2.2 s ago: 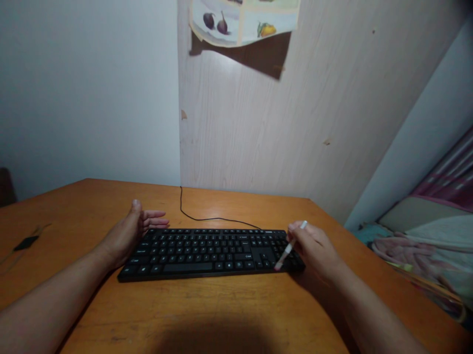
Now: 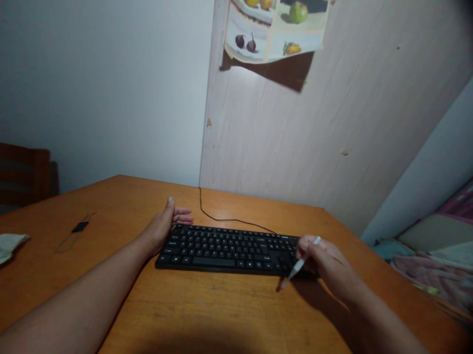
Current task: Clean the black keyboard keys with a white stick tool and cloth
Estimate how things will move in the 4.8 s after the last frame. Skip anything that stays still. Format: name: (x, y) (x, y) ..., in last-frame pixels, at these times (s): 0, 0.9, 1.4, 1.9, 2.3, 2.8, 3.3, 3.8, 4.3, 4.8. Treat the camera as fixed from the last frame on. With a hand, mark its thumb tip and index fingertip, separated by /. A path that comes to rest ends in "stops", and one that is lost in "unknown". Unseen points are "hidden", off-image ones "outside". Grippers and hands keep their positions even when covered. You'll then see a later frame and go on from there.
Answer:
small white-handled brush: (299, 265) (279, 245) (231, 238) (174, 232) (176, 231) (174, 221) (189, 219) (176, 242) (187, 237) (195, 244)
left hand: (171, 198)/(190, 213) (172, 199)/(192, 214) (170, 198)/(192, 213) (161, 197)/(189, 210) (158, 196)/(189, 210) (157, 196)/(188, 209) (159, 197)/(190, 210) (159, 197)/(190, 210) (159, 197)/(190, 211) (164, 198)/(190, 211)
right hand: (300, 241)/(300, 260) (277, 236)/(278, 254) (223, 231)/(229, 249) (165, 225)/(175, 240) (173, 214)/(181, 229) (166, 217)/(174, 228) (184, 206)/(191, 219) (169, 230)/(179, 247) (179, 222)/(191, 240) (190, 231)/(199, 250)

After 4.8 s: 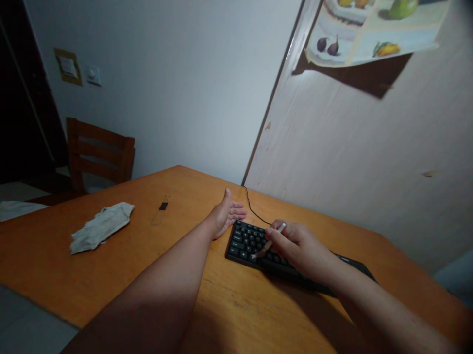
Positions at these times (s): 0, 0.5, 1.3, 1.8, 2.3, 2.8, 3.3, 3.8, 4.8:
small white-handled brush: (270, 242) (325, 259) (400, 283) (418, 277) (278, 250) (270, 251) (349, 278) (417, 299) (372, 274)
right hand: (266, 229)/(272, 249) (323, 245)/(327, 264) (396, 268)/(397, 284) (414, 261)/(418, 283) (281, 243)/(276, 257) (269, 241)/(268, 257) (351, 264)/(347, 285) (421, 282)/(425, 306) (359, 244)/(367, 266)

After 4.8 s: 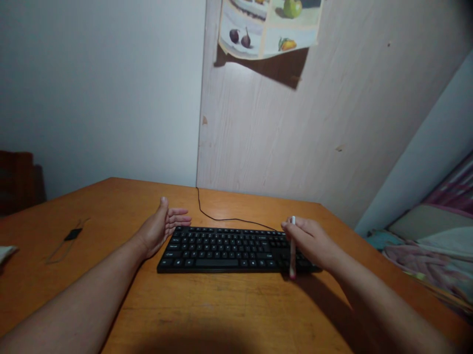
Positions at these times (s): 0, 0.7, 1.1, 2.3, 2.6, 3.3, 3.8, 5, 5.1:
small white-handled brush: (293, 247) (263, 218) (231, 222) (211, 215) (208, 221) (297, 224) (305, 224) (314, 226) (315, 230)
right hand: (283, 223)/(290, 240) (262, 211)/(262, 218) (231, 216)/(233, 222) (207, 207)/(209, 214) (210, 211)/(211, 218) (298, 216)/(300, 224) (308, 216)/(309, 222) (315, 220)/(315, 228) (314, 224)/(316, 232)

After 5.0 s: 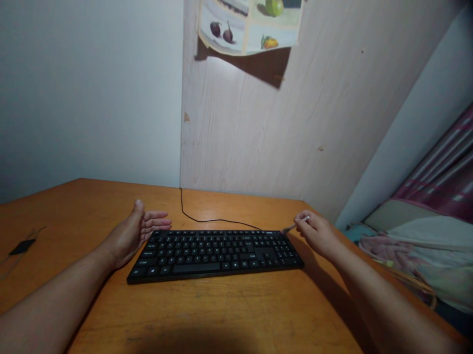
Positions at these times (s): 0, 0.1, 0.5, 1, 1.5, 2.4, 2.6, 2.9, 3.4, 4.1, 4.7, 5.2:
small white-handled brush: (296, 224) (297, 228) (312, 240) (310, 226) (311, 231) (323, 242) (316, 252) (307, 247) (311, 241) (289, 242) (289, 251) (288, 242)
right hand: (297, 219)/(298, 226) (297, 222)/(298, 230) (308, 226)/(311, 236) (312, 218)/(311, 224) (312, 223)/(313, 231) (320, 230)/(322, 240) (314, 236)/(318, 247) (310, 234)/(314, 244) (309, 228)/(312, 240) (286, 236)/(290, 248) (288, 242)/(290, 254) (288, 234)/(290, 247)

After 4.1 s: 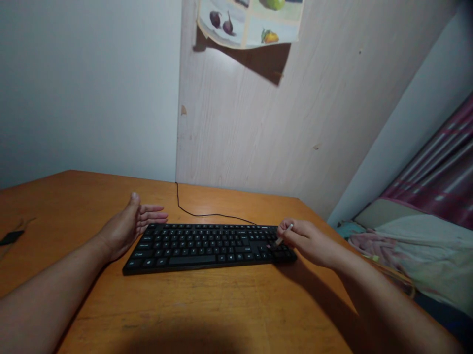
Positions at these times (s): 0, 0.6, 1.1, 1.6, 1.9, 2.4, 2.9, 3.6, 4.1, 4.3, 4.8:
small white-handled brush: (283, 236) (283, 244) (281, 235) (275, 241) (274, 244) (272, 237) (266, 228) (266, 237) (264, 231) (261, 225) (259, 227)
right hand: (280, 230)/(283, 242) (282, 235)/(284, 247) (282, 228)/(284, 240) (276, 234)/(279, 246) (276, 235)/(278, 245) (273, 232)/(275, 243) (265, 222)/(268, 235) (263, 219)/(267, 232) (261, 216)/(265, 230) (262, 212)/(264, 226) (259, 213)/(261, 227)

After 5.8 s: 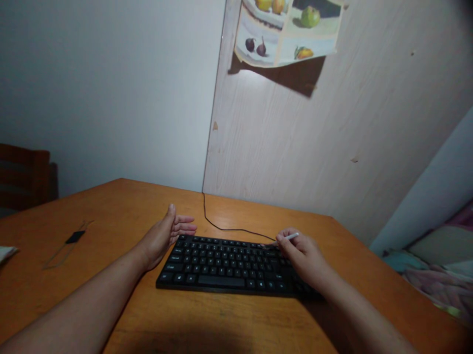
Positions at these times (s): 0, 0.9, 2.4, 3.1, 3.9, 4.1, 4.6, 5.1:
small white-handled brush: (281, 241) (280, 247) (274, 265) (264, 257) (257, 250) (252, 238) (257, 255) (249, 237)
right hand: (281, 234)/(282, 246) (278, 237)/(281, 252) (270, 252)/(274, 270) (259, 243)/(266, 259) (250, 233)/(258, 248) (248, 232)/(253, 246) (252, 238)/(260, 254) (246, 233)/(246, 244)

